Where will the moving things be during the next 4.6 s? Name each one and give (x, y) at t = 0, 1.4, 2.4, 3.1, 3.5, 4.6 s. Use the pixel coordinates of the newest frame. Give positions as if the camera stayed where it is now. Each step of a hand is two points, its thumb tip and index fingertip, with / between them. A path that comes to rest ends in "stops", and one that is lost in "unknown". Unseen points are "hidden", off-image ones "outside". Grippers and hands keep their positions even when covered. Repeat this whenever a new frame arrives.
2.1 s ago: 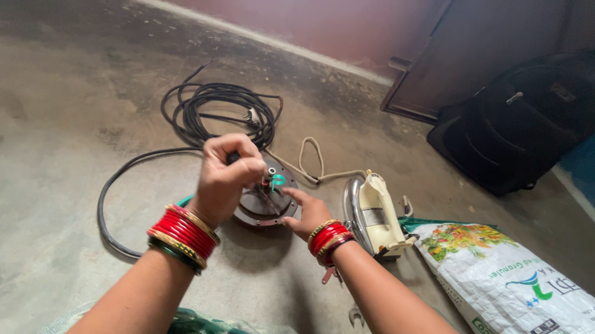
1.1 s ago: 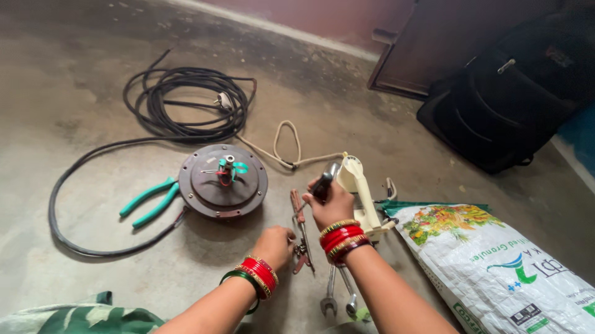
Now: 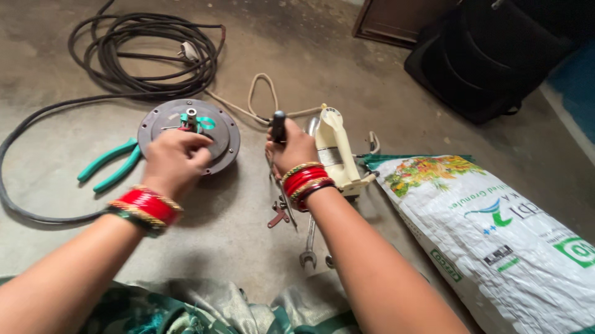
black-handled screwdriver: (277, 137) (263, 142) (263, 145) (264, 146) (262, 146) (272, 151)
left hand: (205, 149)/(206, 143) (214, 169)/(221, 159) (212, 173)/(218, 176) (218, 177)/(224, 177) (218, 177)/(226, 167) (224, 177)/(212, 171)
right hand: (270, 145)/(275, 135) (253, 145)/(266, 136) (253, 147)/(266, 138) (252, 150)/(266, 139) (251, 150)/(264, 139) (266, 156)/(272, 145)

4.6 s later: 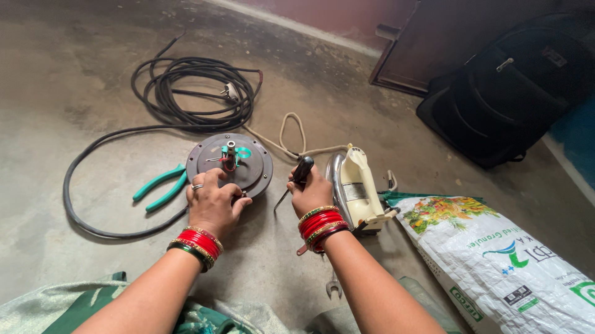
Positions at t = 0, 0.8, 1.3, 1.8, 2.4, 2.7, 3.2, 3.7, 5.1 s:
black-handled screwdriver: (297, 179) (296, 181) (299, 177) (286, 165) (280, 167) (280, 166) (278, 165) (271, 164) (256, 163)
left hand: (250, 202)/(239, 196) (246, 201)/(248, 195) (248, 202)/(245, 196) (246, 200)/(244, 198) (247, 202)/(245, 199) (246, 201)/(245, 199) (246, 202)/(246, 199) (247, 203)/(246, 200) (248, 206)/(252, 192)
right hand: (291, 184)/(297, 173) (291, 184)/(298, 174) (294, 176)/(305, 165) (283, 162)/(295, 150) (276, 163)/(289, 150) (277, 163)/(289, 149) (275, 163)/(287, 149) (266, 166)/(275, 148) (249, 154)/(258, 131)

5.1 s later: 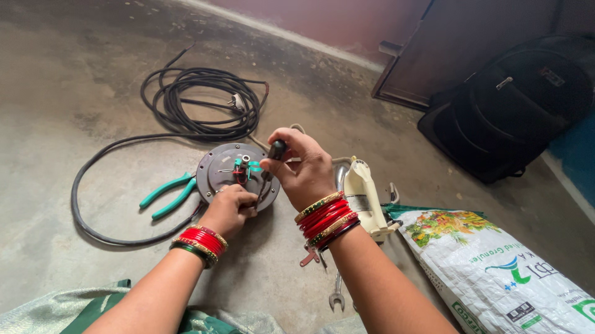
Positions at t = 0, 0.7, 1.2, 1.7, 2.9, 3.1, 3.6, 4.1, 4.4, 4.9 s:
black-handled screwdriver: (269, 171) (273, 168) (276, 171) (273, 171) (269, 172) (272, 173) (265, 172) (161, 221) (161, 221) (79, 185)
left hand: (254, 211)/(259, 198) (242, 218)/(239, 188) (243, 218)/(241, 190) (243, 219)/(242, 191) (240, 219)/(218, 173) (240, 219)/(218, 173) (240, 219)/(218, 174) (241, 219)/(217, 168) (232, 192)/(214, 163) (114, 198)/(103, 170)
right hand: (262, 161)/(272, 139) (269, 160)/(279, 140) (271, 161)/(280, 138) (276, 161)/(277, 132) (266, 165)/(273, 136) (272, 166)/(278, 132) (268, 172)/(275, 134) (245, 182)/(233, 137) (223, 191)/(207, 156) (238, 199)/(224, 172)

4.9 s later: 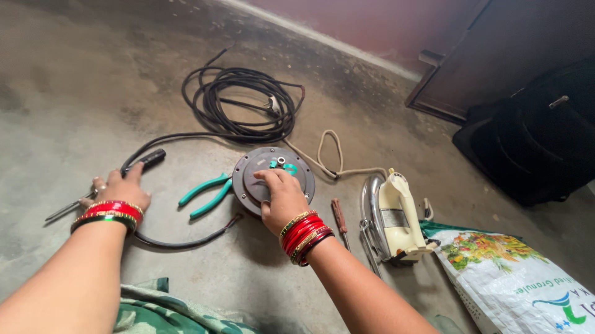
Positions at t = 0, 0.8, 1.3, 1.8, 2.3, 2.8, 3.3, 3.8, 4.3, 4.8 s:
black-handled screwdriver: (119, 181) (205, 154) (317, 164) (329, 181) (327, 183) (324, 180) (322, 181) (318, 183) (321, 177) (328, 177)
left hand: (148, 194)/(138, 166) (219, 150)/(227, 141) (265, 206)/(255, 163) (264, 220)/(248, 178) stops
right hand: (268, 203)/(257, 175) (259, 166)/(282, 142) (308, 142)/(321, 133) (321, 158)/(332, 149) (317, 163)/(329, 153) (315, 161)/(326, 151) (312, 164)/(322, 152) (301, 165)/(309, 138) (309, 159)/(315, 136) (316, 160)/(317, 136)

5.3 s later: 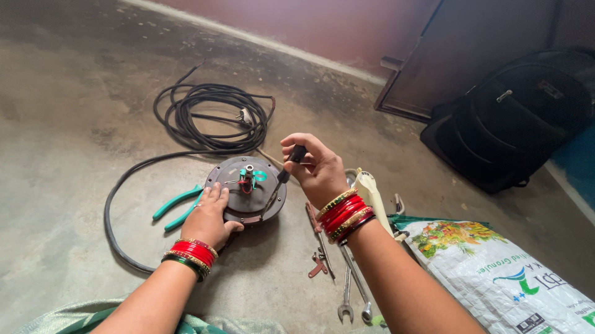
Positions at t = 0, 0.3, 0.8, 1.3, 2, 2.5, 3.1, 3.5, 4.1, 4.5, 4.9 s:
right hand: (283, 164)/(284, 142) (282, 160)/(290, 137) (279, 159)/(292, 140) (273, 160)/(284, 141) (283, 166)/(284, 139) (275, 169)/(290, 133) (276, 168)/(283, 139) (268, 165)/(280, 145) (274, 167)/(285, 147) (271, 170)/(278, 148) (276, 175)/(276, 150)

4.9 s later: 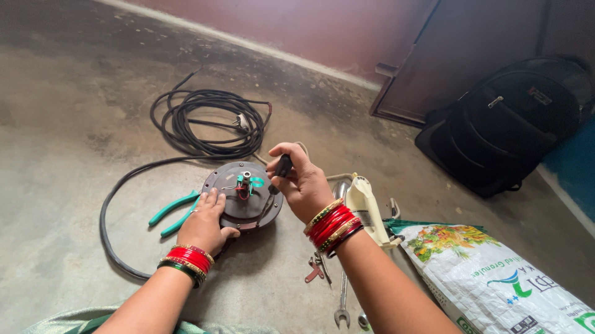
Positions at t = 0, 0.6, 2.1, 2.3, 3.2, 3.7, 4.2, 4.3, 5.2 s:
right hand: (273, 180)/(274, 155) (271, 182)/(274, 148) (277, 182)/(274, 162) (270, 183)/(282, 162) (277, 169)/(290, 152) (272, 175)/(285, 166) (283, 176)/(277, 157) (281, 174)/(282, 154) (280, 177)/(274, 157)

